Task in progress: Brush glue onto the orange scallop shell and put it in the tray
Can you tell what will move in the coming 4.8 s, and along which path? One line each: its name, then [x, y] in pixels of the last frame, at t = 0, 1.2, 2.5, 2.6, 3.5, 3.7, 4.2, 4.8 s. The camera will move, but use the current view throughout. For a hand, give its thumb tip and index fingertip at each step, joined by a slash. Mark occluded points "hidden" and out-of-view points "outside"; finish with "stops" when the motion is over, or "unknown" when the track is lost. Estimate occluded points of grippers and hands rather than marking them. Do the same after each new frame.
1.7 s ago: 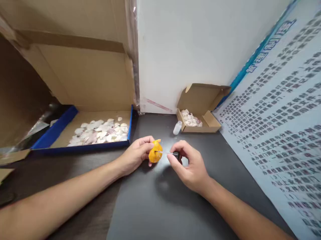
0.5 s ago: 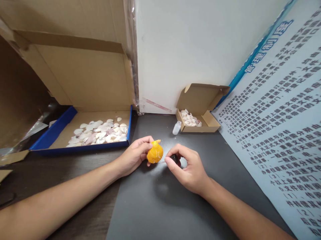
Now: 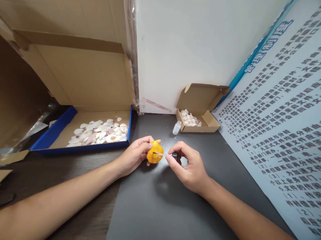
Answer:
small glue brush with black cap: [169, 155] [170, 153] [169, 153] [170, 152] [166, 148] [163, 138] [162, 143] [164, 139]
left hand: [157, 144]/[152, 149] [156, 144]/[152, 148] [156, 145]/[152, 149] [156, 145]/[152, 149] [156, 144]/[150, 148] [157, 138]/[151, 146] [157, 136]/[155, 143] [158, 137]/[156, 143]
right hand: [167, 157]/[170, 158] [168, 155]/[170, 157] [167, 155]/[168, 155] [168, 154]/[169, 154] [165, 149]/[166, 147] [161, 140]/[164, 138] [161, 147]/[163, 144] [160, 143]/[164, 140]

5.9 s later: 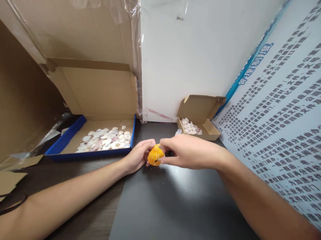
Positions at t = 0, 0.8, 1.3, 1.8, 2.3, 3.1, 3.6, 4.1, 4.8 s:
small glue brush with black cap: [164, 157] [167, 158] [165, 157] [163, 149] [163, 146] [163, 141] [165, 144] [169, 150] [171, 145]
right hand: [163, 161]/[167, 158] [163, 161]/[168, 158] [161, 160]/[166, 159] [160, 151]/[165, 151] [160, 147]/[165, 146] [160, 143]/[165, 140] [161, 148]/[166, 143] [164, 155]/[171, 149] [159, 145]/[166, 142]

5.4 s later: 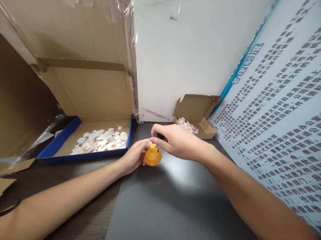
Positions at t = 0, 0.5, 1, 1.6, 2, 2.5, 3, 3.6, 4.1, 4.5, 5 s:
small glue brush with black cap: [159, 140] [157, 139] [158, 139] [157, 140] [160, 142] [160, 141] [159, 142] [164, 154] [160, 147] stops
right hand: [153, 139]/[157, 141] [154, 139]/[157, 141] [154, 137]/[157, 140] [155, 141]/[159, 146] [158, 144]/[165, 148] [157, 142]/[164, 146] [153, 144]/[162, 148] [152, 156]/[167, 158] [159, 144]/[166, 148] [163, 145]/[166, 149] [163, 144]/[164, 149]

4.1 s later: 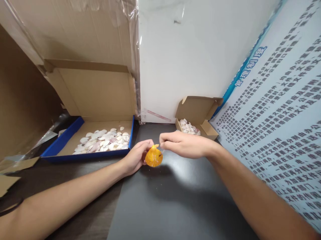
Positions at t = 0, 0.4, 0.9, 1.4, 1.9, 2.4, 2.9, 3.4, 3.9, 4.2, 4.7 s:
small glue brush with black cap: [162, 148] [162, 148] [163, 149] [162, 142] [164, 141] [168, 150] [167, 147] [163, 142] [162, 147] [162, 144] [159, 149]
right hand: [162, 145]/[169, 150] [166, 146]/[169, 150] [165, 145]/[166, 151] [163, 142]/[160, 144] [164, 143]/[167, 143] [165, 151]/[169, 152] [165, 147]/[169, 150] [162, 142]/[165, 142] [161, 151]/[164, 151] [160, 146]/[161, 146] [159, 154]/[160, 153]

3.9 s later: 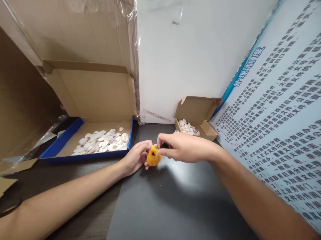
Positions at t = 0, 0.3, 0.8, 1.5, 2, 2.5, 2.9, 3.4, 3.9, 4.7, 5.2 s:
small glue brush with black cap: [160, 148] [161, 144] [158, 150] [163, 146] [160, 146] [160, 144] [165, 152] [169, 153] [167, 153] [167, 151] [167, 151]
right hand: [159, 152]/[162, 152] [158, 147]/[160, 147] [158, 154]/[159, 153] [162, 148]/[163, 149] [160, 145]/[162, 145] [158, 145]/[162, 147] [166, 156]/[168, 151] [169, 158]/[169, 154] [169, 154]/[167, 156] [169, 152]/[168, 147] [170, 152]/[169, 148]

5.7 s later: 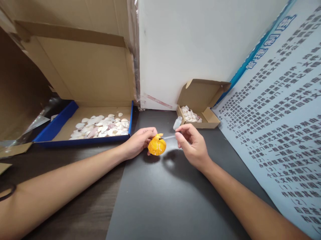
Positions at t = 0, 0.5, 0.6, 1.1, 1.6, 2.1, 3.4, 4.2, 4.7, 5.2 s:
small glue brush with black cap: [173, 137] [172, 140] [172, 142] [172, 141] [170, 139] [170, 138] [173, 144] [174, 137] [176, 141] [173, 136]
right hand: [176, 135]/[177, 135] [173, 139]/[176, 140] [173, 139]/[177, 141] [176, 135]/[179, 139] [170, 140]/[178, 139] [170, 139]/[176, 137] [174, 144]/[172, 144] [176, 140]/[173, 137] [176, 141]/[174, 140] [176, 139]/[173, 136]

